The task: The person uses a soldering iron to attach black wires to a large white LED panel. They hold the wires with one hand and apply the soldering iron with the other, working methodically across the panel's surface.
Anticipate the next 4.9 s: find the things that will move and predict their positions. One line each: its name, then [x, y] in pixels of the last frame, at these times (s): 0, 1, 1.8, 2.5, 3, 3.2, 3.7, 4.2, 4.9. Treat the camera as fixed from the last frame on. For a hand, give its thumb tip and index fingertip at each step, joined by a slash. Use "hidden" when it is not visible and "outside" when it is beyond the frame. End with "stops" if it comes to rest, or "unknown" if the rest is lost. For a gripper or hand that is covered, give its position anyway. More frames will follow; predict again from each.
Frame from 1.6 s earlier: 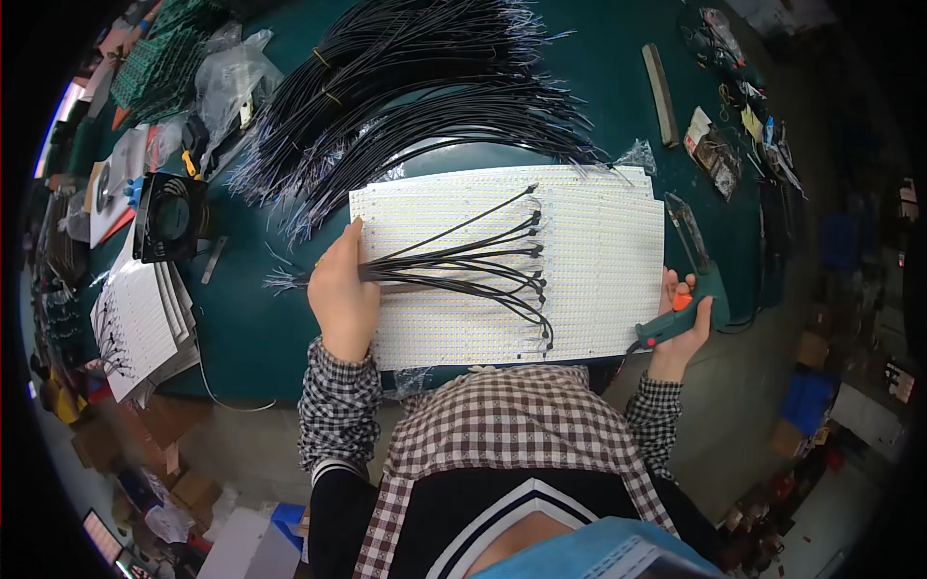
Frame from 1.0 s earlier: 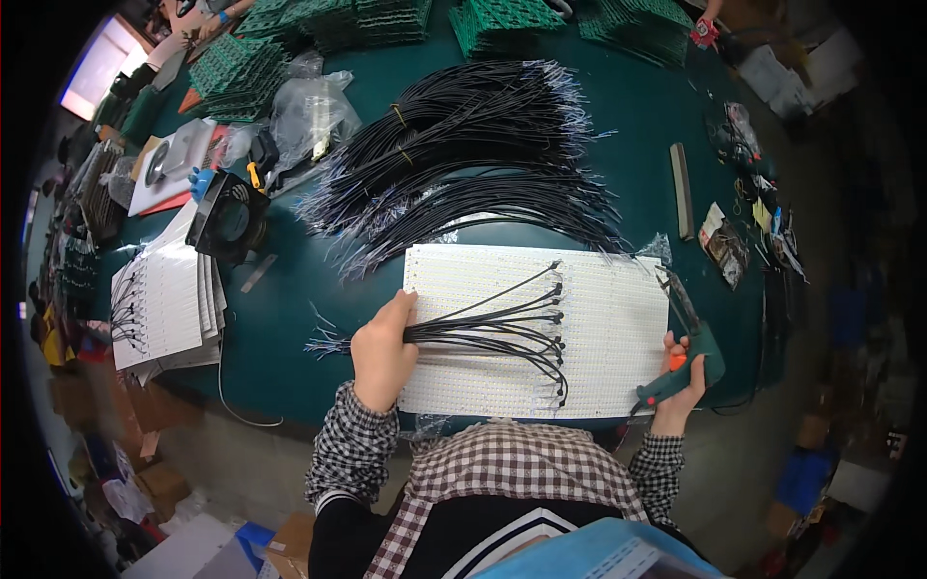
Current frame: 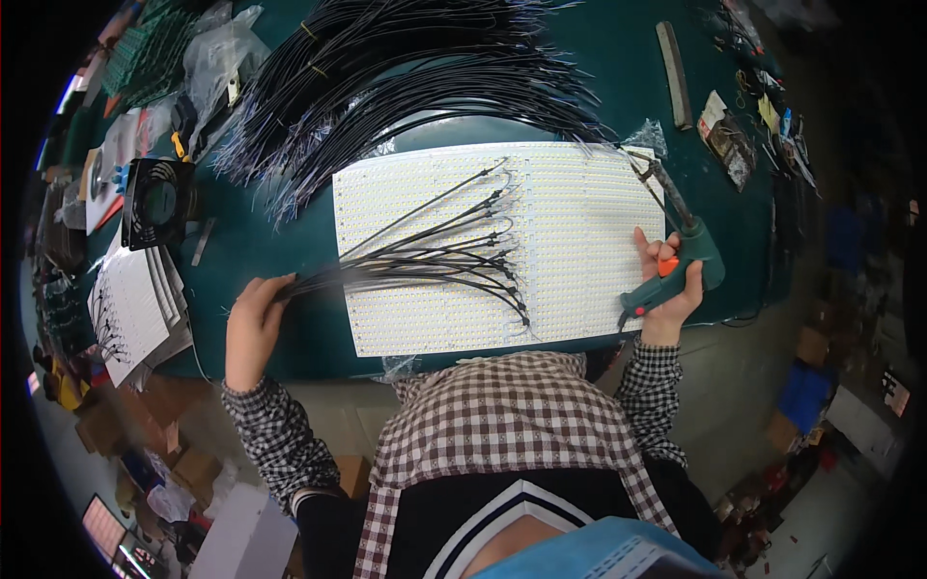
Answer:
green soldering iron: [695, 243] [688, 253] [746, 255] [825, 278] [675, 243] [666, 248] [637, 253] [626, 257] [626, 263]
small bunch of black wires: [388, 268] [408, 270] [420, 265] [426, 270] stops
left hand: [281, 308]/[289, 278] [486, 166]/[485, 164] [500, 153]/[494, 152] [506, 161]/[498, 159] [497, 169]/[489, 164] [499, 170]/[492, 166] [500, 174]/[495, 169] stops
right hand: [701, 264]/[672, 239] [693, 278]/[660, 250] [754, 287]/[716, 246] [830, 312]/[803, 269] [673, 272]/[649, 242] [658, 277]/[640, 249] [619, 289]/[620, 256] [594, 299]/[609, 267] [591, 309]/[611, 272]

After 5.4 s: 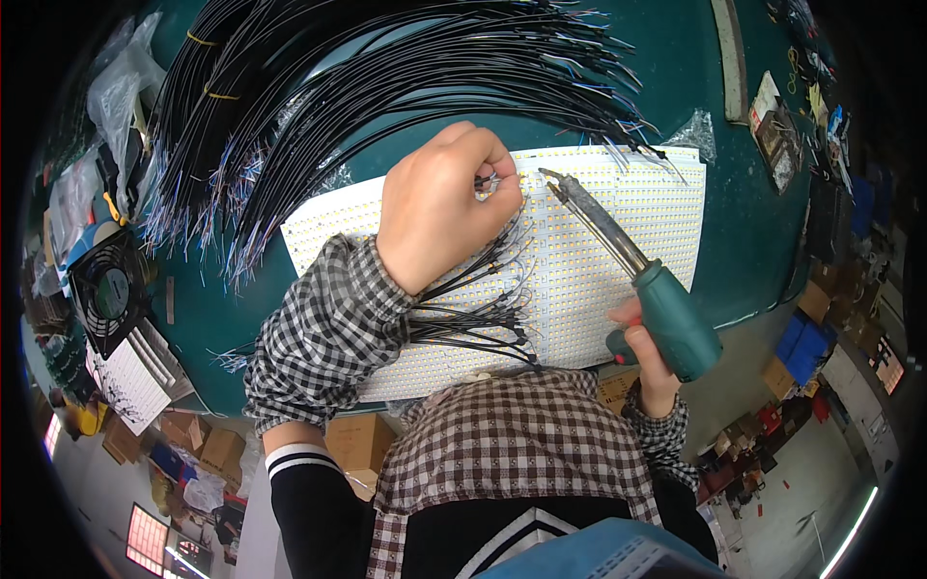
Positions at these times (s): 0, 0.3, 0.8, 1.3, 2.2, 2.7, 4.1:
green soldering iron: [653, 282] [657, 283] [671, 280] [679, 288] [650, 292] [633, 290] [644, 292]
small bunch of black wires: [420, 318] [419, 322] [373, 297] [421, 318] [427, 315] [427, 314] [434, 321]
left hand: [502, 179]/[498, 172] [507, 183]/[499, 180] [502, 234]/[484, 224] [491, 201]/[488, 192] [498, 190]/[493, 183] [496, 193]/[490, 188] [505, 196]/[498, 184]
right hand: [607, 332]/[634, 289] [614, 325]/[631, 295] [637, 311]/[640, 295] [650, 332]/[650, 281] [621, 337]/[629, 288] [591, 337]/[615, 292] [600, 337]/[620, 297]

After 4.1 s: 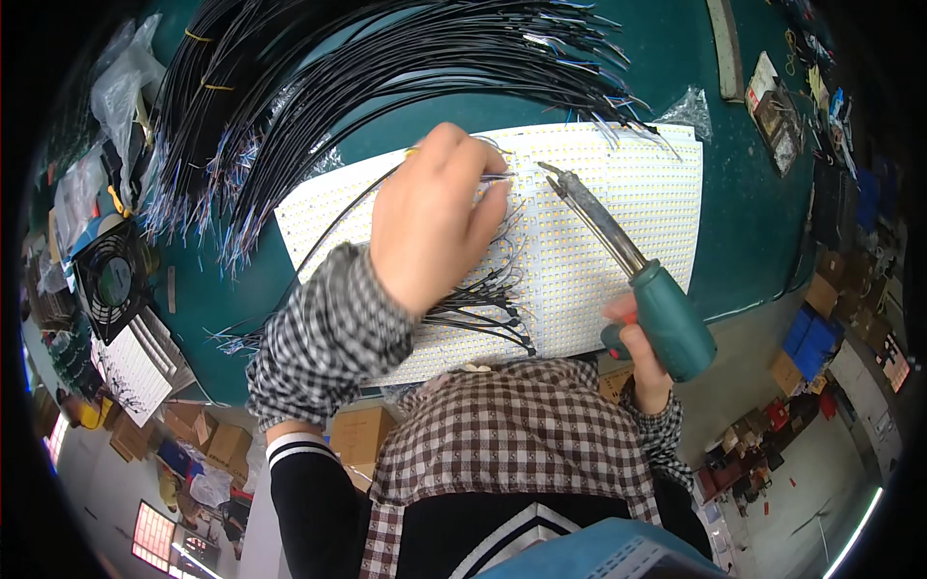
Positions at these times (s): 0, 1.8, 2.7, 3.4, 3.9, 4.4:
green soldering iron: [650, 281] [648, 293] [628, 293] [648, 294] [668, 297] [658, 299]
small bunch of black wires: [427, 307] [415, 294] [416, 295] [381, 278] [367, 282] [368, 280]
left hand: [502, 179]/[493, 166] [499, 194]/[493, 186] [496, 197]/[492, 187] [501, 222]/[500, 205] [499, 219]/[495, 209] [500, 212]/[495, 209]
right hand: [605, 329]/[626, 287] [603, 341]/[626, 295] [587, 340]/[614, 297] [603, 337]/[623, 298] [633, 342]/[638, 288] [629, 344]/[631, 293]

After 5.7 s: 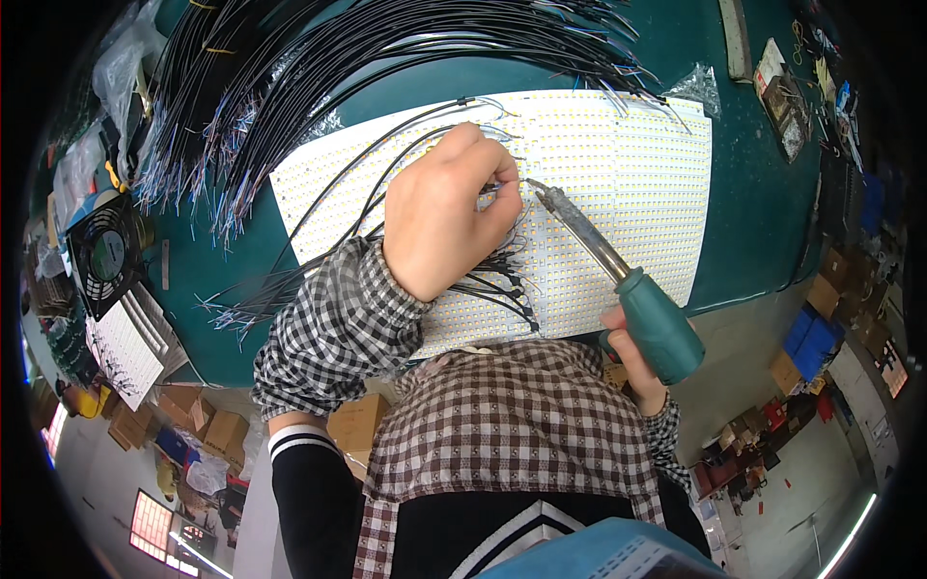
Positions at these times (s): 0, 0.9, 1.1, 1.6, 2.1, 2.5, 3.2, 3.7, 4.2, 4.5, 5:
green soldering iron: [636, 288] [663, 282] [665, 286] [666, 286] [662, 291] [650, 292] [633, 298] [629, 299] [639, 299] [644, 296] [658, 294]
small bunch of black wires: [362, 243] [353, 253] [348, 256] [360, 250] [360, 242] [364, 243] [366, 241] [367, 241] [368, 238] [355, 246] [350, 261]
left hand: [503, 186]/[499, 182] [494, 242]/[492, 220] [488, 220]/[487, 206] [501, 204]/[501, 192] [503, 193]/[498, 190] [506, 196]/[500, 195] [505, 200]/[502, 195] [507, 200]/[502, 195] [506, 200]/[502, 193] [489, 229]/[491, 220] [480, 242]/[485, 220]
right hand: [591, 335]/[620, 289] [629, 326]/[636, 278] [631, 330]/[637, 281] [632, 330]/[638, 278] [633, 336]/[636, 285] [606, 337]/[628, 293] [589, 343]/[615, 298] [585, 344]/[612, 301] [592, 344]/[614, 302] [599, 337]/[623, 300] [630, 335]/[629, 294]

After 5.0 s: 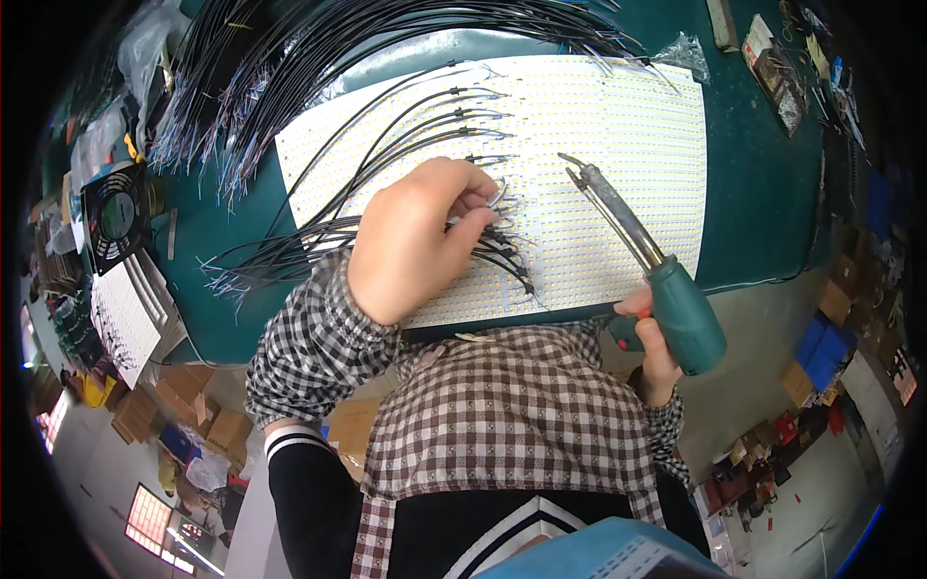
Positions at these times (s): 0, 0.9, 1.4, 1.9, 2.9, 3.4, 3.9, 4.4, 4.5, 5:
green soldering iron: [666, 276] [677, 278] [681, 283] [679, 287] [650, 287] [646, 286] [657, 289] [668, 288] [668, 287] [675, 294]
small bunch of black wires: [348, 224] [350, 230] [358, 223] [359, 215] [364, 212] [365, 213] [363, 215] [360, 217] [357, 225] [361, 216]
left hand: [480, 214]/[485, 191] [466, 190]/[470, 175] [495, 188]/[492, 177] [499, 178]/[493, 170] stops
right hand: [638, 319]/[637, 279] [646, 322]/[644, 270] [649, 327]/[652, 274] [641, 332]/[653, 283] [603, 334]/[624, 294] [602, 331]/[625, 292] [607, 338]/[626, 302] [616, 333]/[639, 293] [618, 332]/[638, 291] [626, 337]/[640, 305]

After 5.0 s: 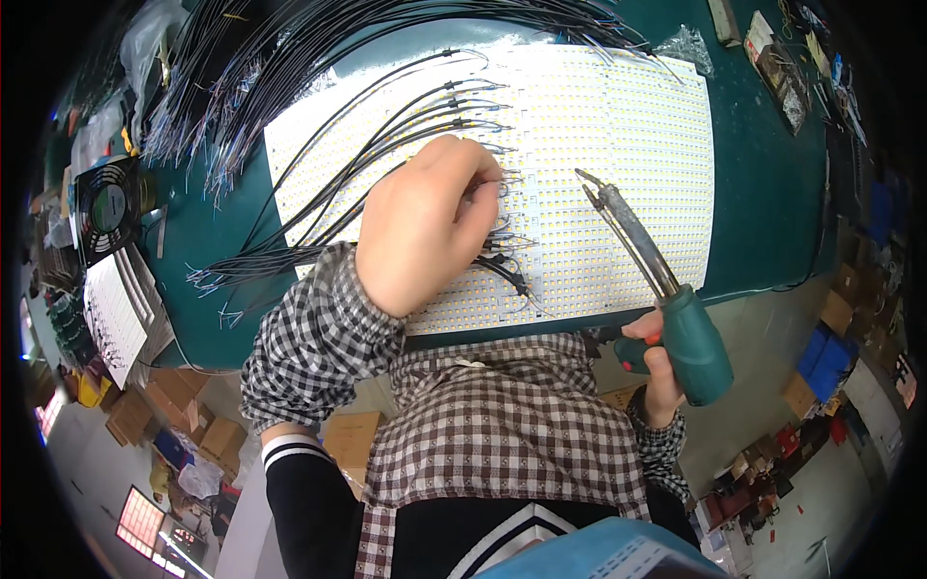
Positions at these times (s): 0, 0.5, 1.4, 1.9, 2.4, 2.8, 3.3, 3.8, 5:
green soldering iron: [681, 304] [675, 304] [666, 308] [648, 311] [641, 311] [651, 310] [662, 309] [670, 310] [672, 305]
left hand: [492, 196]/[492, 182] [502, 197]/[497, 189] [507, 202]/[500, 197] [502, 199]/[498, 194] [502, 197]/[497, 190] [502, 197]/[497, 190] [485, 220]/[479, 214] [475, 218]/[482, 206] [493, 216]/[491, 204]
right hand: [629, 351]/[644, 316] [623, 350]/[645, 309] [615, 356]/[635, 313] [597, 359]/[621, 319] [591, 358]/[625, 307] [600, 357]/[619, 327] [607, 356]/[626, 324] [621, 353]/[636, 320] [624, 348]/[644, 307]

